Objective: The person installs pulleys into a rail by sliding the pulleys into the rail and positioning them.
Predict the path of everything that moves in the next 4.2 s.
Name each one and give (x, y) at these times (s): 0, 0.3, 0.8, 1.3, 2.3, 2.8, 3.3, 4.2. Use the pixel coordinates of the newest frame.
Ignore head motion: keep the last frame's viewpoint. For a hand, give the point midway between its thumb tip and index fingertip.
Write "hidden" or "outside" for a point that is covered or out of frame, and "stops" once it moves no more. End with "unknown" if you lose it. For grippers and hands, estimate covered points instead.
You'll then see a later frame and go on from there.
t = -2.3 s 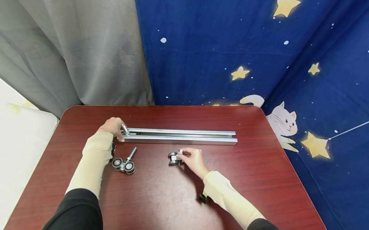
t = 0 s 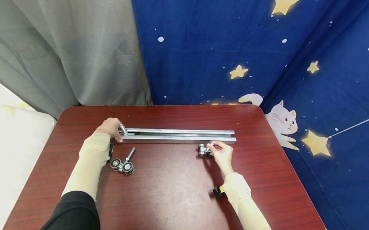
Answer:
metal four-wheel pulley with bolt: (206, 150) (213, 151) (223, 150) (233, 151) (247, 145) (244, 139) (240, 136) (232, 135)
right hand: (206, 144) (214, 144) (225, 143) (235, 144) (249, 138) (246, 132) (241, 131) (233, 130)

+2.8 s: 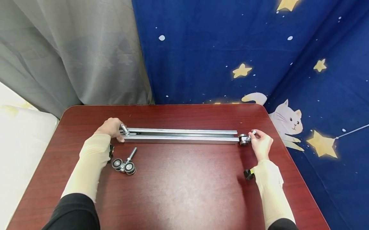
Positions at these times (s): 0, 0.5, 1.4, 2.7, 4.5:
metal four-wheel pulley with bolt: (247, 139) (242, 136) (234, 135) (222, 134) (225, 135)
left hand: (120, 137) (120, 136) (120, 137) (120, 138) (141, 117)
right hand: (248, 132) (243, 131) (235, 130) (223, 130) (230, 137)

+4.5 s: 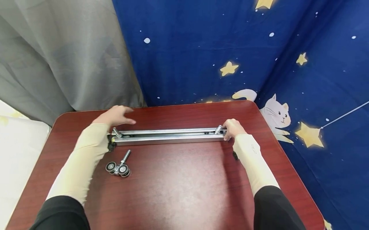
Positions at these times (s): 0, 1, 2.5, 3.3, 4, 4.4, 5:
metal four-wheel pulley with bolt: (216, 132) (220, 132) (205, 132) (187, 134) (174, 134) (170, 134) (170, 134)
left hand: (132, 119) (219, 129) (202, 129) (184, 130) (171, 130) (167, 130) (167, 131)

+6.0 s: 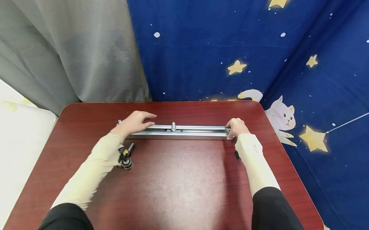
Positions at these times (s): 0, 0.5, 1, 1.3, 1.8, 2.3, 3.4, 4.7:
left hand: (151, 120) (110, 118) (118, 127) (120, 131) stops
right hand: (224, 133) (224, 133) (224, 133) (224, 133) (224, 133) (223, 133) (158, 136) (127, 148)

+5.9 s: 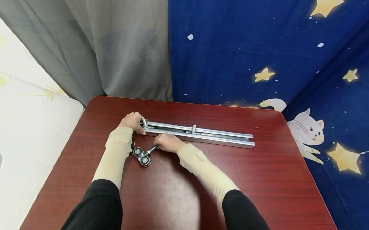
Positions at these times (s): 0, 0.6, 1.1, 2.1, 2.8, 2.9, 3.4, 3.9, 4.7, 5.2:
metal four-wheel pulley with bolt: (144, 155) (148, 153) (155, 150) (155, 150) (163, 152) (164, 152) (173, 154) (188, 154) (213, 155) (230, 155)
right hand: (153, 148) (154, 144) (152, 145) (149, 145) (158, 146) (159, 147) (171, 147) (188, 148) (215, 149) (232, 149)

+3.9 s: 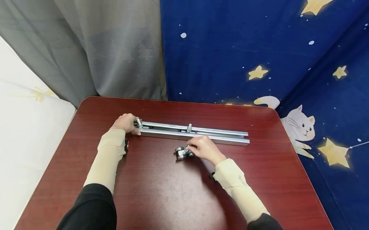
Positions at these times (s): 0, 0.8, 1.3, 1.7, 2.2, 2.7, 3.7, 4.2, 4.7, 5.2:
metal four-wheel pulley with bolt: (184, 153) (209, 153) (225, 153) (237, 153) (248, 152) (254, 152) (260, 144) (257, 139) (254, 138) (251, 138)
right hand: (183, 147) (210, 147) (227, 147) (239, 147) (251, 146) (258, 145) (264, 138) (261, 133) (257, 131) (254, 131)

